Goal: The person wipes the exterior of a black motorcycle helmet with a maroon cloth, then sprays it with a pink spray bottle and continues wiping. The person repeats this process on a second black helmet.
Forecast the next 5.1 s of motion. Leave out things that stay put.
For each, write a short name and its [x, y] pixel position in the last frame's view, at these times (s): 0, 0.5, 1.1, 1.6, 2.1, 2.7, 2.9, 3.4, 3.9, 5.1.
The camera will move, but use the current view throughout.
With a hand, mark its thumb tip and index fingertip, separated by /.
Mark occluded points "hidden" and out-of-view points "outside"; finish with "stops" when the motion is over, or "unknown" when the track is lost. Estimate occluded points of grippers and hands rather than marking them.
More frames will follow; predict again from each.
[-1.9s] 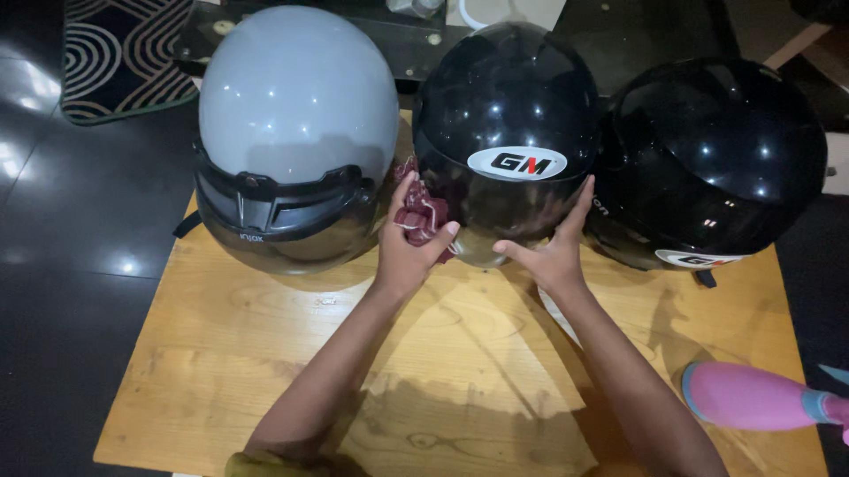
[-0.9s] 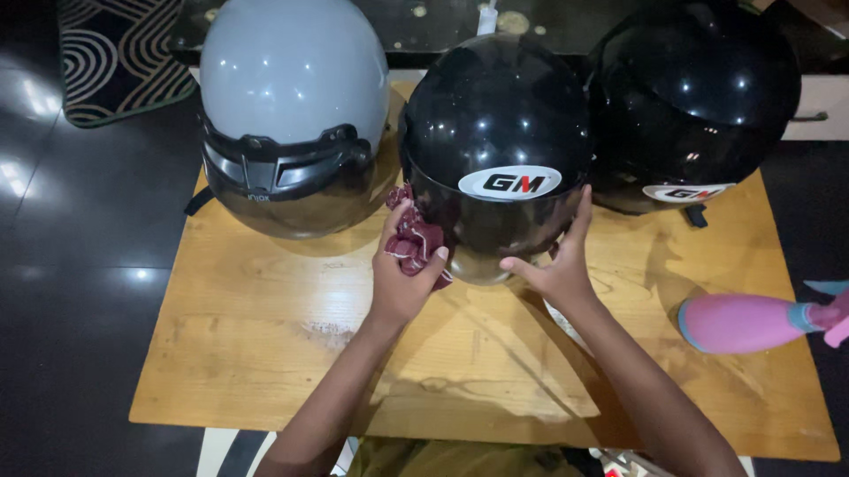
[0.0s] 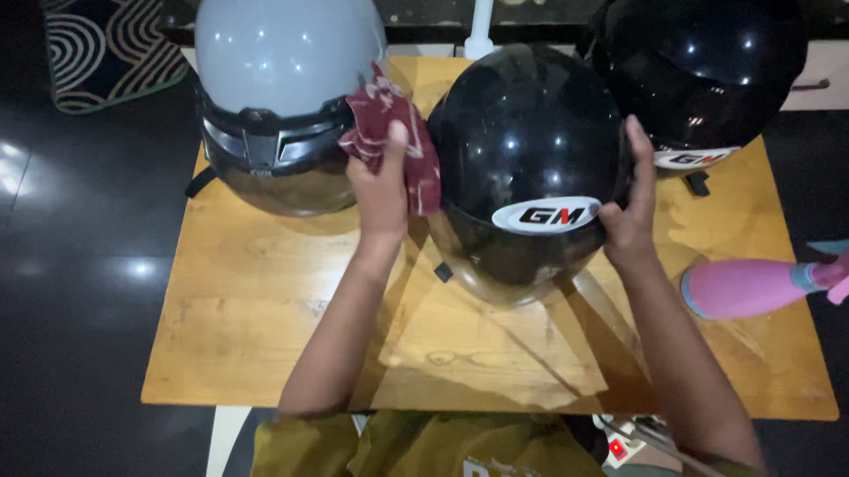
black GM motorcycle helmet: [528, 170] [545, 198] stops
maroon cloth: [394, 139] [420, 172] [531, 190] [491, 190] [496, 201] [690, 254] [713, 250] [715, 250] [718, 258] [399, 183]
pink spray bottle: [759, 288] [759, 288] [759, 288] [759, 288] [759, 288] [759, 288] [759, 288] [778, 258] [784, 264] [694, 222]
left hand: [399, 131]/[400, 124] [459, 193]/[432, 155] [545, 230]/[541, 141] [510, 273]/[491, 171] [518, 247]/[491, 176] [699, 301]/[701, 227] [732, 289]/[712, 223] [748, 275]/[720, 229] [745, 286]/[715, 236] [458, 209]/[385, 169]
right hand: [606, 211]/[631, 121] [618, 244]/[648, 155] [547, 278]/[616, 178] [516, 262]/[534, 178] [562, 256]/[589, 173] [755, 282]/[791, 229] [775, 257]/[846, 220] [755, 251]/outside [800, 238]/[816, 217] [632, 169]/[621, 176]

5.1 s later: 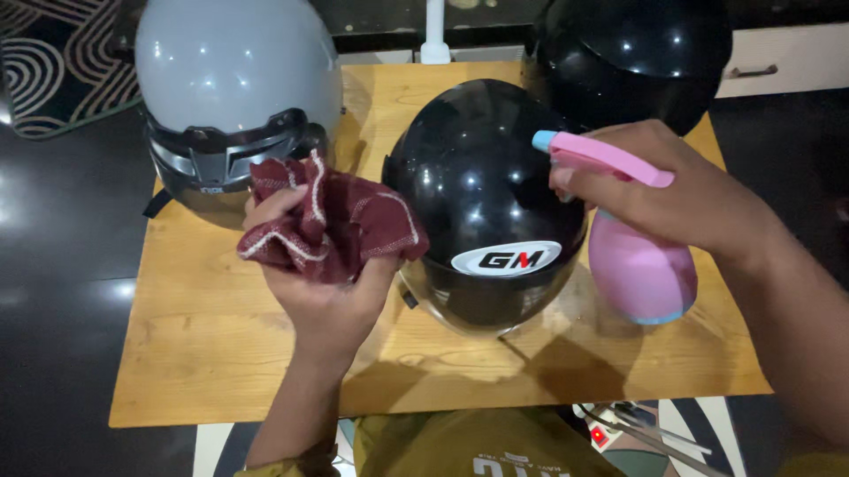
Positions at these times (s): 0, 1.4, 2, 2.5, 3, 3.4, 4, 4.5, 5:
black GM motorcycle helmet: [486, 204] [486, 204] [486, 204] [486, 204] [486, 204] [486, 204] [486, 204] [516, 220] [514, 220]
maroon cloth: [329, 219] [315, 203] [343, 208] [392, 208] [423, 145] [449, 114] [540, 190] [534, 204] [509, 182]
pink spray bottle: [634, 238] [648, 263] [687, 308] [688, 262] [658, 230] [645, 220] [690, 204] stops
left hand: [397, 239]/[311, 206] [378, 216]/[299, 188] [397, 231]/[327, 190] [433, 245]/[377, 187] [465, 201]/[404, 108] [500, 121]/[465, 36] [522, 239]/[540, 174] [533, 252]/[527, 190] [533, 241]/[517, 122]
right hand: [570, 188]/[563, 193] [578, 232]/[589, 238] [627, 270]/[612, 260] [642, 212]/[639, 212] [660, 188]/[645, 170] [644, 184]/[639, 168] [708, 262]/[763, 178] [658, 223]/[596, 84] [682, 219]/[575, 102]

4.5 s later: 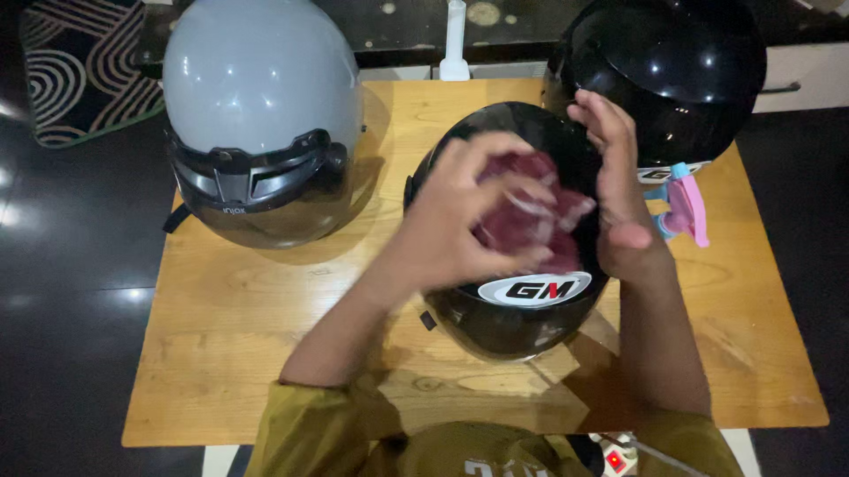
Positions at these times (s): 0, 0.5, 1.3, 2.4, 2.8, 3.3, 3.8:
black GM motorcycle helmet: [511, 228] [510, 227] [515, 229] [478, 221] [473, 211] stops
maroon cloth: [528, 212] [501, 190] [527, 222] [460, 182] [479, 190] [423, 137] [407, 119]
left hand: [527, 260]/[521, 198] [526, 249]/[509, 131] [521, 281]/[531, 201] [483, 239]/[496, 167] [493, 245]/[509, 155] [445, 168]/[415, 104] [422, 111]/[391, 40]
right hand: [647, 233]/[590, 93] [672, 230]/[571, 111] [672, 225]/[566, 121] [523, 301]/[538, 137] [523, 289]/[543, 121] [571, 209]/[544, 99] [588, 192]/[533, 98]

